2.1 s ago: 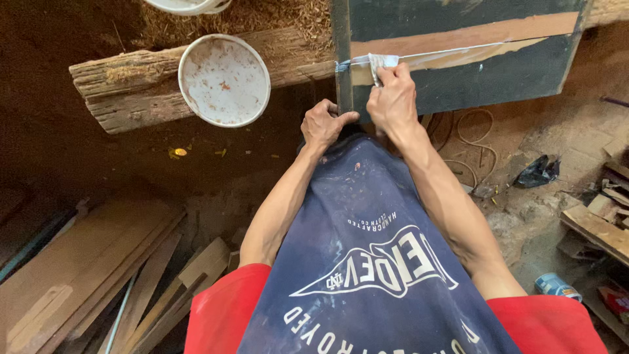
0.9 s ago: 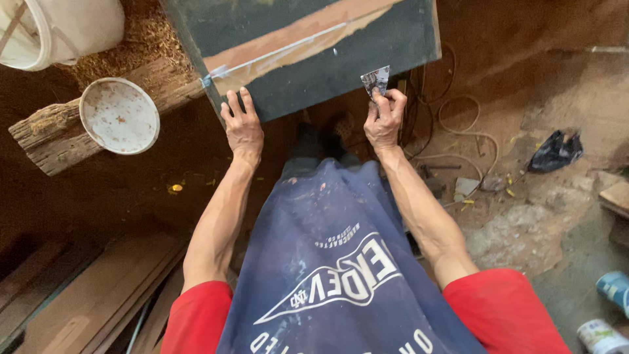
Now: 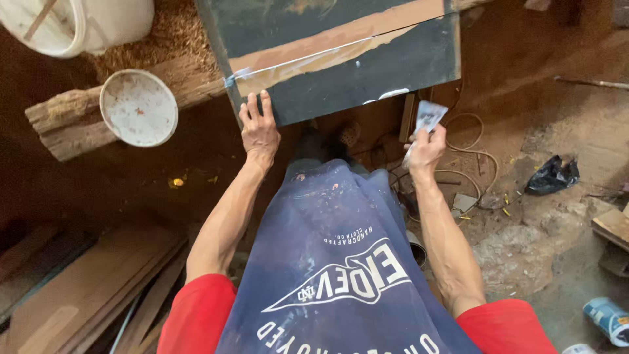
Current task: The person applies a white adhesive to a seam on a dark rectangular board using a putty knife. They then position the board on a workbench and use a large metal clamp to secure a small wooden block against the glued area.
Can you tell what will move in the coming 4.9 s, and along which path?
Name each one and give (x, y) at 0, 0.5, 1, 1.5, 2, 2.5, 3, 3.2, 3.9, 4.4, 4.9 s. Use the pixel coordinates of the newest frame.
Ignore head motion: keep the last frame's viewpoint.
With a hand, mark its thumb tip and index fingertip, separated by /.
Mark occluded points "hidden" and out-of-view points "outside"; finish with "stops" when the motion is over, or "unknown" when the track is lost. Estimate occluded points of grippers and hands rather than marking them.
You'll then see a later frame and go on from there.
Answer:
metal putty knife: (425, 124) (413, 96) (387, 66) (387, 41) (417, 34) (433, 29) (416, 42) (393, 62) (367, 64) (390, 59) (406, 36)
dark rectangular board: (336, 44) (330, 48) (328, 52) (332, 50) (322, 47) (314, 28) (319, 26) (327, 44) (330, 48) (331, 54) (331, 54)
left hand: (265, 126)/(262, 93) (287, 128)/(265, 89) (288, 130)/(263, 94) (290, 133)/(267, 97) (289, 134)/(266, 97) (288, 134)/(266, 98) (289, 133)/(267, 97) (287, 133)/(266, 99) (290, 134)/(268, 101) stops
right hand: (423, 127)/(426, 120) (408, 108)/(414, 94) (390, 89)/(390, 69) (394, 65)/(391, 52) (424, 60)/(418, 49) (441, 57)/(432, 41) (422, 67)/(413, 52) (400, 77)/(392, 60) (374, 85)/(367, 63) (375, 52)/(379, 49) (384, 53)/(382, 46)

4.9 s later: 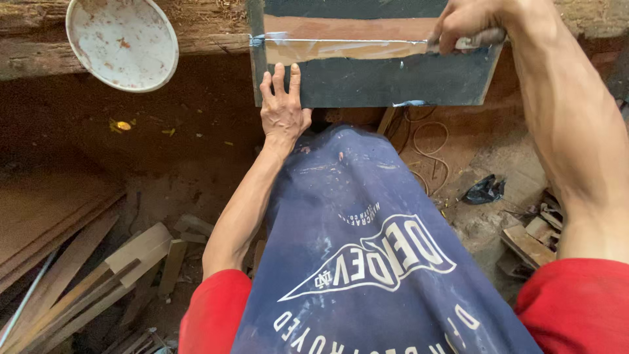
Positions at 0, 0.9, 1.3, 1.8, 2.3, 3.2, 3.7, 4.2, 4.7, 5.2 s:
metal putty knife: (464, 41) (405, 44) (405, 53) (365, 56) (378, 46) (361, 60) (354, 61) (327, 65) (362, 42) (304, 59)
dark rectangular board: (375, 34) (378, 41) (374, 44) (383, 34) (382, 53) (392, 33) (390, 30) (392, 27) (386, 21) (388, 17)
left hand: (304, 110)/(294, 66) (308, 111)/(297, 66) (306, 107)/(297, 64) (310, 108)/(300, 64) (312, 109)/(299, 66) (308, 108)/(304, 67) (312, 109)/(304, 68) (300, 105)/(299, 78) stops
right hand: (439, 52)/(432, 43) (393, 50)/(390, 42) (409, 57)/(405, 41) (366, 71)/(365, 52) (366, 47)/(373, 50) (341, 52)/(343, 46) (348, 60)/(345, 40) (325, 61)/(324, 49) (338, 48)/(337, 37) (305, 68)/(305, 55)

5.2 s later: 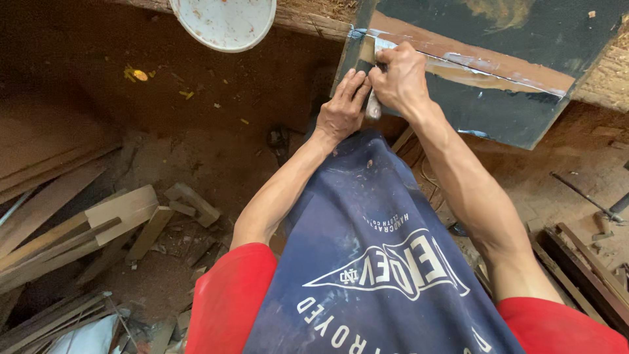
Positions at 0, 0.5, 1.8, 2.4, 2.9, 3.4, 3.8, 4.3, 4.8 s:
metal putty knife: (379, 61) (414, 52) (529, 104) outside outside (534, 33) (584, 156) (566, 124) (570, 128)
dark rectangular board: (477, 47) (484, 61) (465, 33) (500, 68) (510, 33) (524, 54) (471, 69) (452, 67) (461, 67)
left hand: (360, 102)/(368, 78) (360, 108)/(373, 79) (370, 111)/(362, 76) (390, 118)/(388, 98) (391, 109)/(391, 94) (394, 117)/(395, 107) (370, 115)/(369, 102) (364, 114)/(359, 98) (367, 114)/(363, 98)
right hand: (378, 70)/(381, 57) (396, 53)/(399, 55) (516, 123)/(516, 110) outside outside (546, 52)/(538, 30) (589, 168)/(592, 156) (576, 142)/(570, 132) (581, 151)/(572, 137)

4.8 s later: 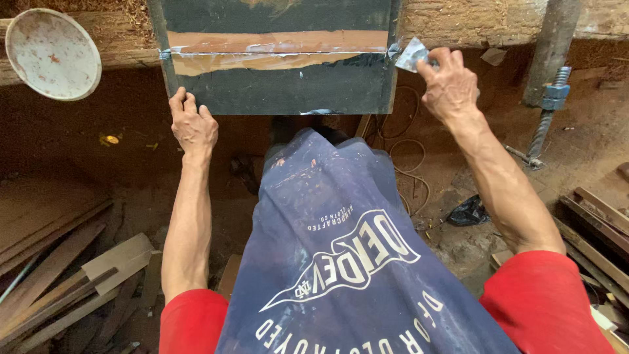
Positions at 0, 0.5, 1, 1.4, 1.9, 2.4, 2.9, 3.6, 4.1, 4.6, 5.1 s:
metal putty knife: (415, 57) (374, 67) (342, 75) (303, 127) (285, 72) (247, 62) outside outside (262, 72) (252, 68) (214, 83)
dark rectangular board: (278, 37) (280, 37) (270, 38) (277, 40) (266, 44) (263, 22) (246, 31) (256, 30) (266, 58) (265, 53) (259, 27)
left hand: (201, 107)/(190, 94) (204, 110)/(194, 97) (199, 109)/(186, 97) (204, 110)/(163, 97) (197, 108)/(166, 95) (202, 109)/(171, 95) (209, 112)/(182, 99) (209, 116)/(179, 101) (200, 120)/(172, 103) stops
right hand: (438, 77)/(421, 66) (373, 98)/(369, 74) (338, 91)/(338, 74) (296, 131)/(302, 117) (282, 88)/(279, 71) (239, 80)/(237, 63) outside outside (266, 100)/(256, 81) (248, 99)/(243, 82) (209, 102)/(204, 92)

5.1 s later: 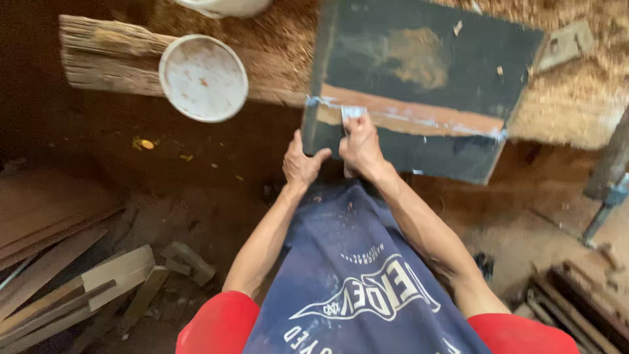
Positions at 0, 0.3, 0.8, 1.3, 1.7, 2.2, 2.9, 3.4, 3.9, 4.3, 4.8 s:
metal putty knife: (351, 120) (328, 142) (333, 92) (355, 98) (482, 147) (422, 149) (278, 81) (325, 85) stops
dark rectangular board: (418, 88) (413, 86) (413, 85) (422, 100) (416, 107) (411, 100) (422, 105) (433, 121) (454, 132) (503, 143) (541, 113)
left hand: (330, 152)/(300, 128) (328, 154)/(306, 132) (333, 146)/(302, 122) (334, 146)/(298, 122) (331, 147)/(295, 124) (322, 158)/(288, 141) (326, 166)/(306, 154) (323, 127)/(306, 141) (337, 135)/(325, 151) (380, 161)/(369, 169) (441, 122)/(421, 133)
right hand: (348, 137)/(344, 126) (333, 134)/(327, 126) (333, 102)/(329, 91) (375, 120)/(354, 106) (493, 166)/(477, 153) (419, 155)/(429, 143) (279, 111)/(278, 86) (506, 185)/(517, 185) (523, 181)/(494, 187) (590, 210)/(554, 218) (627, 175)/(594, 192)

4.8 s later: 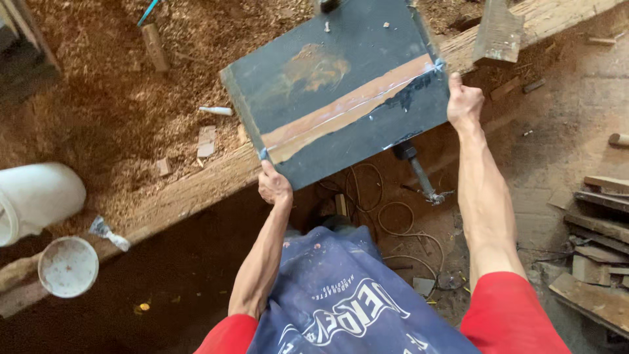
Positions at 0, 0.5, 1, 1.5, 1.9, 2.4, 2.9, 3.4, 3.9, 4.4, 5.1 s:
dark rectangular board: (336, 88) (341, 98) (344, 91) (356, 88) (359, 88) (338, 96) (350, 82) (359, 71) (367, 72) stops
large metal bar clamp: (405, 150) (405, 150) (411, 146) (414, 139) (413, 142) (412, 137) (406, 134) (406, 134) outside (360, 13) (351, 10)
left hand: (265, 162)/(273, 174) (287, 159)/(285, 170) (303, 165)/(293, 166) (307, 158)/(296, 158) (306, 159)/(295, 160) (299, 157)/(291, 159) (299, 154)/(292, 156) (306, 154)/(293, 166) outside/(332, 6) (344, 8)/(350, 20) (336, 2)/(346, 12)

